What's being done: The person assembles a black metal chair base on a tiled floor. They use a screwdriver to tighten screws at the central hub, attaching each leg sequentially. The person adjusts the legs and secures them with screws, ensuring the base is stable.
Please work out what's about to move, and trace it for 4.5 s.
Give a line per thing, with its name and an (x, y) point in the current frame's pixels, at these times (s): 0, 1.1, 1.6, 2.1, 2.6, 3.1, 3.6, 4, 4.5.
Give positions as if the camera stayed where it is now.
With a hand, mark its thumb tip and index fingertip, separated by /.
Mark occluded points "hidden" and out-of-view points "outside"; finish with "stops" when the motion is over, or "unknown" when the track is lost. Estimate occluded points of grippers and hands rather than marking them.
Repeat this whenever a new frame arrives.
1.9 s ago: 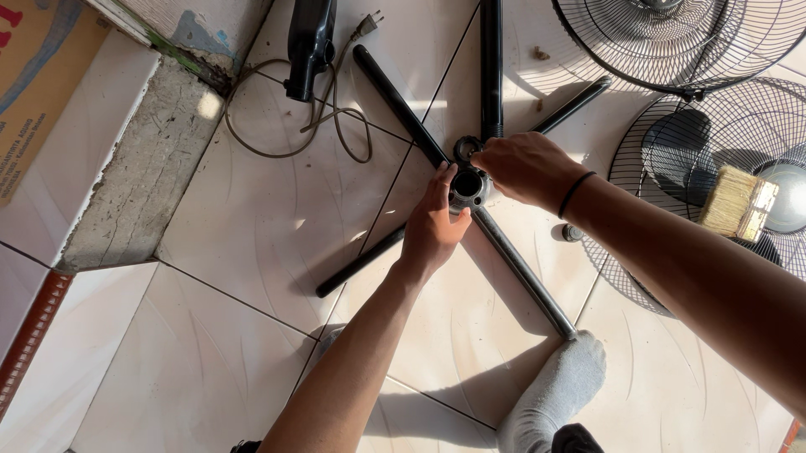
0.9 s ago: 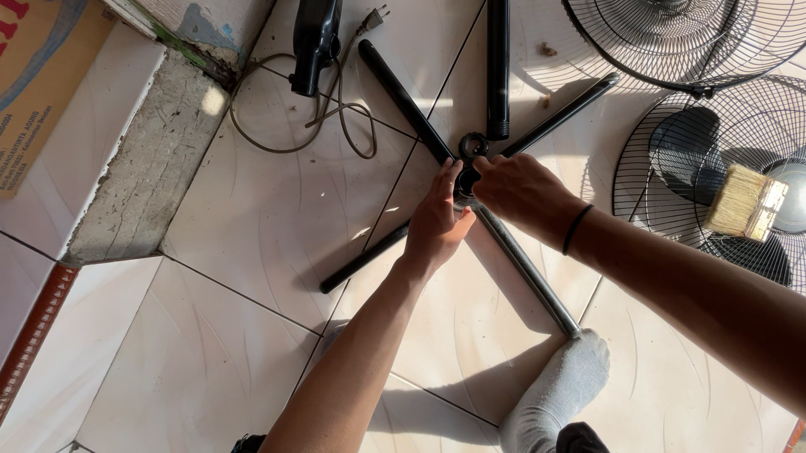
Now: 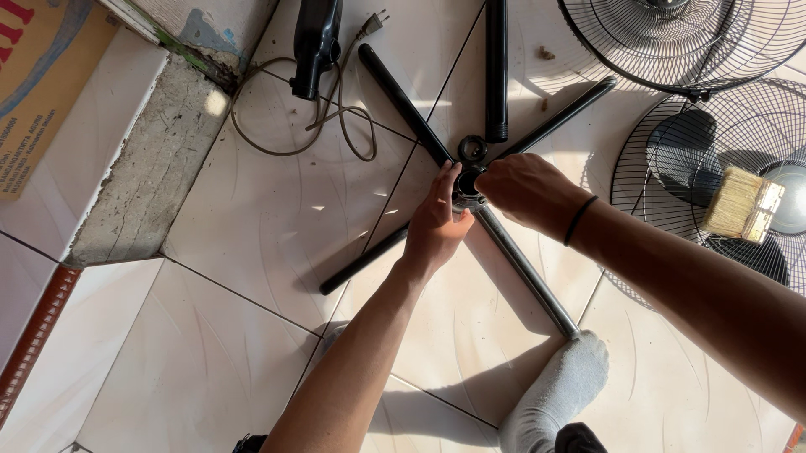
black four-legged metal base: (470, 186) (470, 186) (471, 189) (470, 188) (471, 187) (466, 185) (465, 191) (469, 193) (470, 221)
black-handled screwdriver: hidden hidden (502, 162) (506, 158) (511, 155) (515, 151) (525, 263) (542, 279) (572, 292)
left hand: (466, 209)/(455, 164) (466, 210)/(457, 163) (465, 212)/(454, 163) (464, 213)/(454, 164) (463, 213)/(456, 163) (425, 230)/(413, 197) (407, 170)/(436, 139) (430, 165)/(442, 146) (422, 191)/(427, 190)
right hand: (501, 193)/(506, 192) (491, 196)/(508, 198) (508, 169)/(510, 169) (498, 172)/(514, 172) (504, 169)/(517, 176) (523, 166)/(535, 166) (511, 287)/(528, 251) (532, 284)/(531, 257) (558, 297)/(552, 262)

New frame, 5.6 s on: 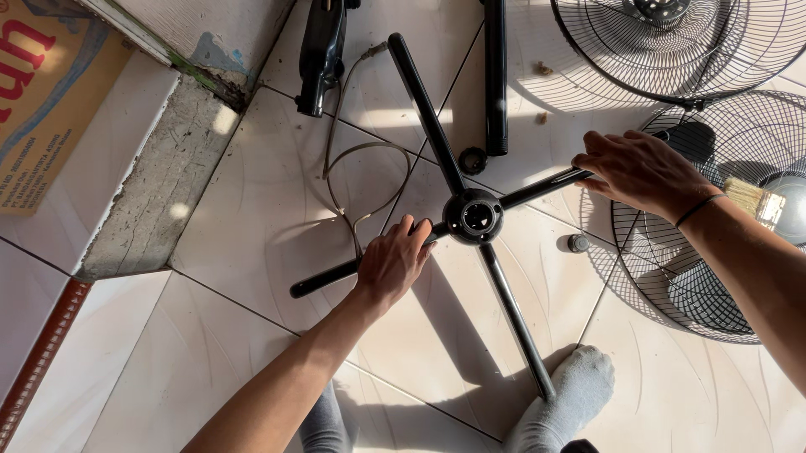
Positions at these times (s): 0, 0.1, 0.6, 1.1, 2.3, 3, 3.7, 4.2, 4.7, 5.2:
black four-legged metal base: (474, 216) (475, 215) (464, 211) (473, 200) (461, 217) (466, 218) (458, 224) (458, 209) stops
black-handled screwdriver: (573, 175) (573, 176) (544, 190) (559, 186) (532, 192) (537, 193) (535, 204) (525, 187) (531, 189) (529, 244)
power cord with plug: (353, 170) (353, 170) (353, 170) (256, 153) (260, 137) stops
left hand: (433, 247)/(424, 231) (432, 245)/(423, 230) (410, 250)/(401, 217) (241, 225)/(228, 180) (391, 255)/(388, 242) (396, 252)/(393, 244) (384, 261)/(379, 246) (387, 245)/(385, 228) (457, 219)/(443, 172) (462, 234)/(440, 186)
right hand: (585, 187)/(585, 164) (583, 187)/(582, 165) (555, 196)/(539, 180) (570, 195)/(556, 173) (539, 196)/(533, 182) (545, 198)/(539, 182) (540, 209)/(534, 194) (534, 187)/(528, 175) (530, 192)/(517, 182) (522, 225)/(519, 215)

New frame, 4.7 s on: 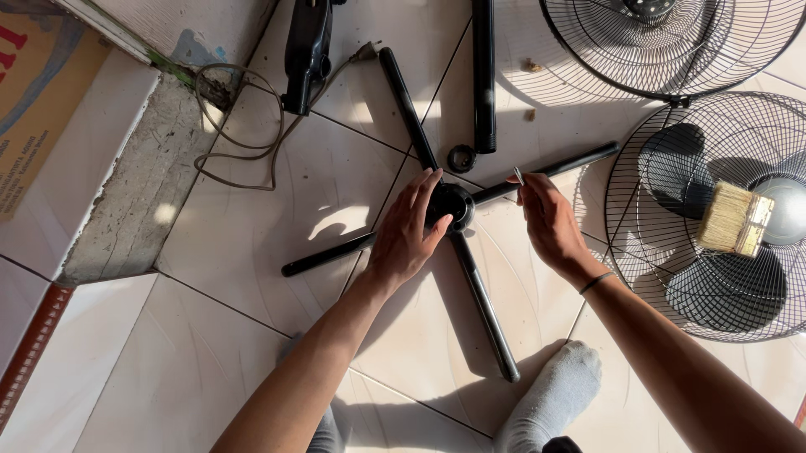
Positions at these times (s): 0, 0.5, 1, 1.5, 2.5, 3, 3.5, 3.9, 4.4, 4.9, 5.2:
black-handled screwdriver: (523, 186) (521, 241) (481, 253) (481, 253) (481, 253) (481, 253) (481, 253) (481, 253) (481, 253) (490, 251) (500, 245)
small metal screw: hidden hidden hidden hidden hidden hidden (460, 187) (472, 204) (453, 199) (443, 209) (445, 209)
left hand: (449, 216)/(435, 170) (455, 232)/(432, 184) (451, 227)/(431, 181) (452, 215)/(429, 169) (440, 223)/(418, 184) (444, 222)/(422, 184) (464, 220)/(453, 185) (474, 217)/(474, 203) (456, 201)/(451, 204) (442, 209)/(444, 219) (444, 207)/(446, 217)
right hand: (522, 189)/(510, 179) (514, 223)/(511, 213) (517, 213)/(522, 198) (480, 175)/(479, 165) (476, 165)/(468, 159) (468, 167)/(468, 159) (471, 192)/(476, 193) (474, 204)/(475, 214) (485, 217)/(495, 220) (485, 252)/(492, 245) (495, 245)/(502, 236)

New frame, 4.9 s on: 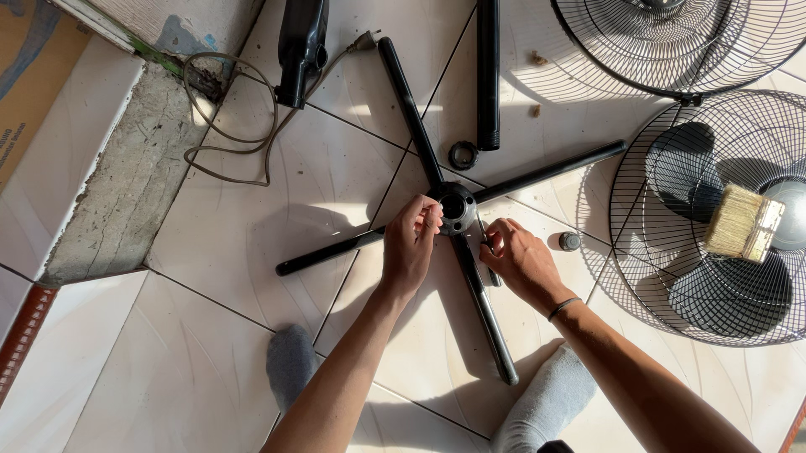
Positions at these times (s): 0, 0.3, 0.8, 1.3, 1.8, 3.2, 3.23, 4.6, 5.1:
black-handled screwdriver: (487, 250) (498, 245) (517, 211) (510, 214) (501, 223) (498, 247) (498, 247) (467, 227) (465, 227)
small metal screw: (440, 206) (442, 206) (460, 194) (457, 199) (457, 205) (473, 228) stops
left hand: (438, 206)/(441, 216) (440, 205)/(443, 215) (458, 198)/(460, 206) (456, 197)/(458, 209) (457, 197)/(456, 213) (465, 227)/(476, 226) stops
right hand: (482, 249)/(490, 241) (493, 243)/(500, 233) (510, 219)/(500, 202) (506, 223)/(497, 208) (494, 235)/(483, 207) (501, 265)/(493, 232) (502, 266)/(493, 234) (490, 245)/(486, 225) (481, 238)/(482, 218)

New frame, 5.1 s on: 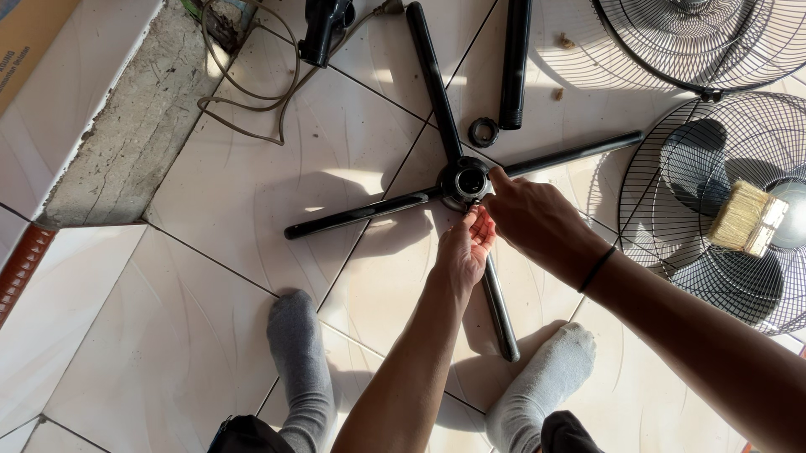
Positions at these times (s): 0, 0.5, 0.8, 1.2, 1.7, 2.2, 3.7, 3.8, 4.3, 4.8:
left hand: (472, 210)/(479, 209) (471, 207)/(476, 207) (462, 213)/(471, 219) (467, 215)/(452, 173) (460, 224)/(460, 175) (457, 225)/(456, 177) (455, 217)/(465, 189) stops
right hand: (493, 215)/(496, 196) (502, 214)/(496, 199) (500, 213)/(504, 205) (490, 204)/(482, 183) (485, 208)/(497, 196) (486, 206)/(496, 183) (472, 190)/(494, 173) (467, 198)/(487, 177) (481, 207)/(489, 180) (479, 196)/(492, 179)

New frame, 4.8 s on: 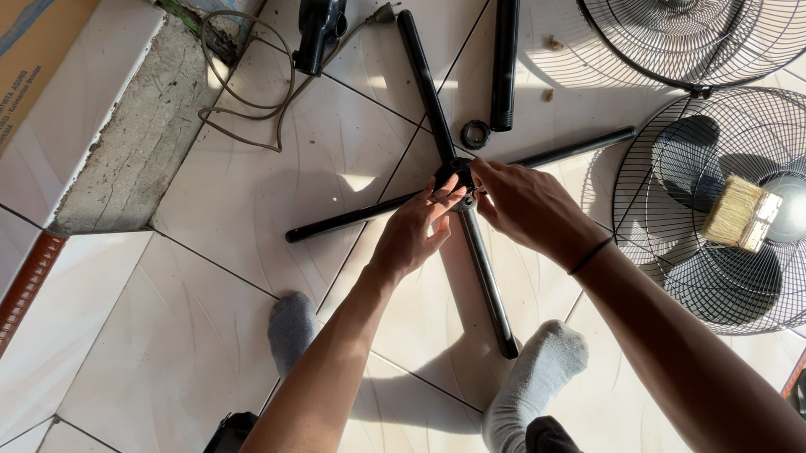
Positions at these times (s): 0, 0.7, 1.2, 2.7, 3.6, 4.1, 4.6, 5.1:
left hand: (445, 223)/(462, 190) (445, 220)/(463, 189) (444, 219)/(460, 192) (446, 221)/(462, 190) (453, 216)/(449, 165) (455, 212)/(453, 160) stops
right hand: (469, 199)/(482, 182) (468, 201)/(491, 193) (464, 199)/(480, 190) (475, 202)/(477, 193) (473, 205)/(481, 189) (469, 209)/(476, 193) (469, 211)/(477, 199) (471, 196)/(480, 188)

